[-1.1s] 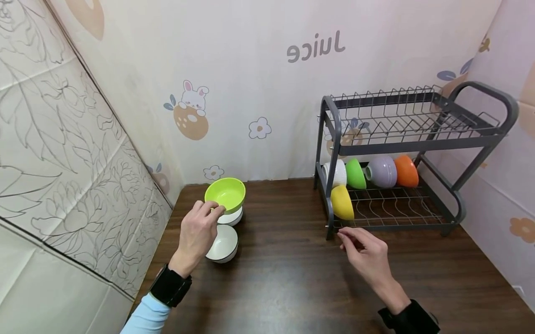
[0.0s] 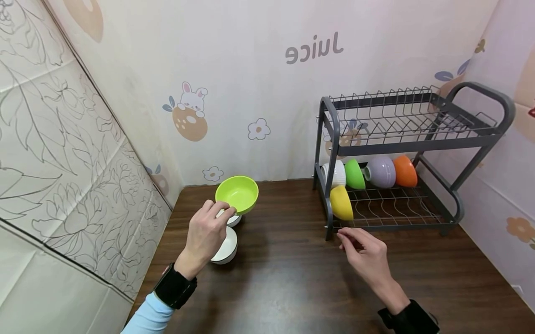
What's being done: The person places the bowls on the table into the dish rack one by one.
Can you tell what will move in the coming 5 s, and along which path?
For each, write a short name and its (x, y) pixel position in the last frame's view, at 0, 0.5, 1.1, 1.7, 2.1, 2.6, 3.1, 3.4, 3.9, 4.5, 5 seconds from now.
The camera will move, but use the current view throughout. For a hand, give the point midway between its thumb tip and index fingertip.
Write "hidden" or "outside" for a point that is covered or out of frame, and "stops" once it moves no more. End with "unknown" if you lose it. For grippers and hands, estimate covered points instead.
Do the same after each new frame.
lime green bowl: (237, 195) (245, 194) (255, 195) (265, 196) (277, 200) (285, 203) (291, 204) (301, 202) (313, 198) (331, 193) (341, 192)
left hand: (238, 212) (244, 212) (254, 214) (263, 217) (275, 219) (283, 223) (286, 222) (291, 218) stops
right hand: (348, 237) (347, 237) (349, 237) (347, 231) (332, 216) (310, 219) (316, 224) (324, 221) (336, 216) (354, 206) (367, 208)

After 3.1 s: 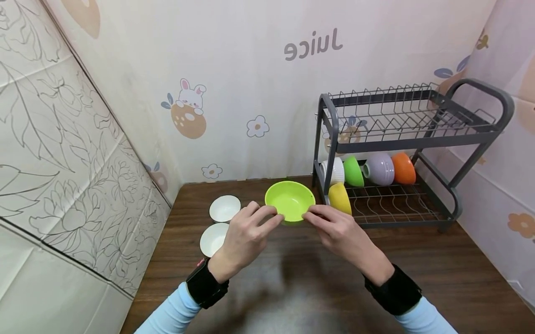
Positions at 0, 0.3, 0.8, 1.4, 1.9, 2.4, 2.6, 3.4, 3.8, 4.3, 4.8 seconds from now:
lime green bowl: (290, 201) (300, 199) (312, 195) (329, 191) (340, 189) (356, 188) (360, 186) (365, 193) stops
right hand: (315, 221) (323, 218) (335, 213) (352, 203) (366, 205) (382, 201) (386, 199) stops

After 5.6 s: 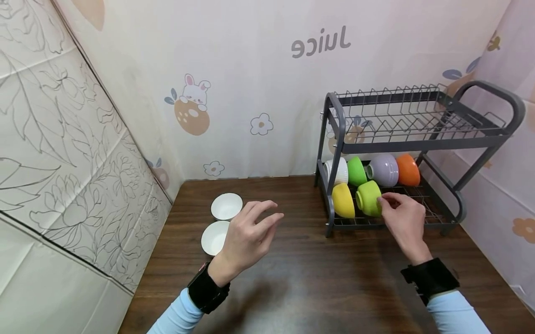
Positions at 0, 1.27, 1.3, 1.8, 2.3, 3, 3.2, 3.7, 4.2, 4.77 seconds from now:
white textured bowl: (214, 237) (220, 236) (220, 236) (220, 237) (223, 239) (238, 224) (243, 222) (254, 216) (262, 211) (273, 209)
left hand: (288, 221) (237, 254) (237, 254) (232, 255) (233, 254) (241, 243) (246, 241) (256, 236) (264, 233) (274, 231)
right hand: (392, 197) (358, 214) (357, 215) (356, 218) (359, 216) (358, 218) stops

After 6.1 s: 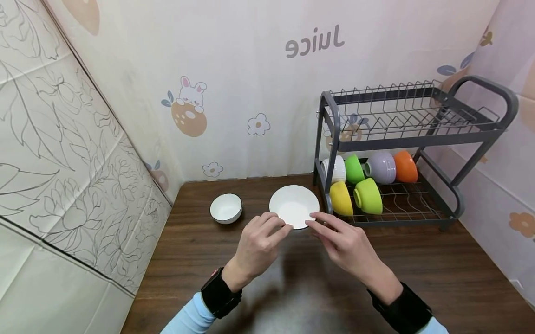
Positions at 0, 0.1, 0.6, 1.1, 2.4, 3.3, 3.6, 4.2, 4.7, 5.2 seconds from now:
white textured bowl: (294, 207) (297, 207) (305, 207) (320, 204) (368, 193) (403, 183) (401, 190) (397, 194) stops
left hand: (295, 229) (298, 229) (305, 230) (316, 218) (336, 212) stops
right hand: (319, 231) (320, 231) (327, 231) (341, 222) (394, 208) (431, 190) (428, 191) (422, 191) (422, 188) (422, 185)

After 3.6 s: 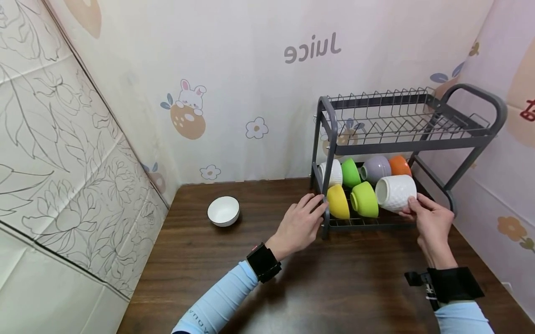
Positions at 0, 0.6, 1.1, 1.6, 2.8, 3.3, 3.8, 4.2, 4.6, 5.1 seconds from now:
left hand: (334, 213) (333, 211) (332, 212) (333, 212) (332, 214) (321, 216) (294, 217) (248, 218) (235, 225) (233, 224)
right hand: (422, 194) (416, 195) (416, 191) (417, 189) (420, 189) (388, 197) (355, 216) (352, 220) (352, 223) (354, 225)

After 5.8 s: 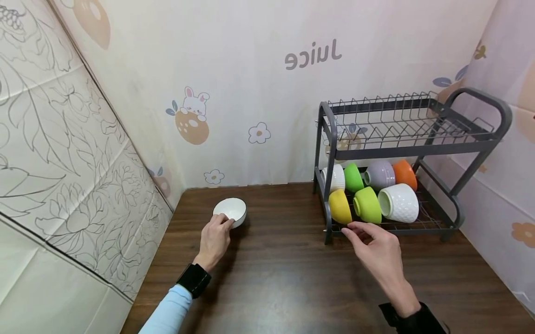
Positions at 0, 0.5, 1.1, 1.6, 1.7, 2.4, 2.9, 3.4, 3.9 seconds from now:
white bowl with dark rim: (231, 212) (239, 204) (249, 201) (255, 198) (257, 197) (273, 196) (284, 195) (297, 196) (304, 200)
left hand: (239, 225) (248, 219) (254, 218) (259, 217) (261, 217) (276, 217) (286, 217) (300, 218) (308, 223)
right hand: (355, 230) (354, 230) (354, 230) (353, 230) (353, 229) (350, 230) (341, 231) (326, 225) (320, 227)

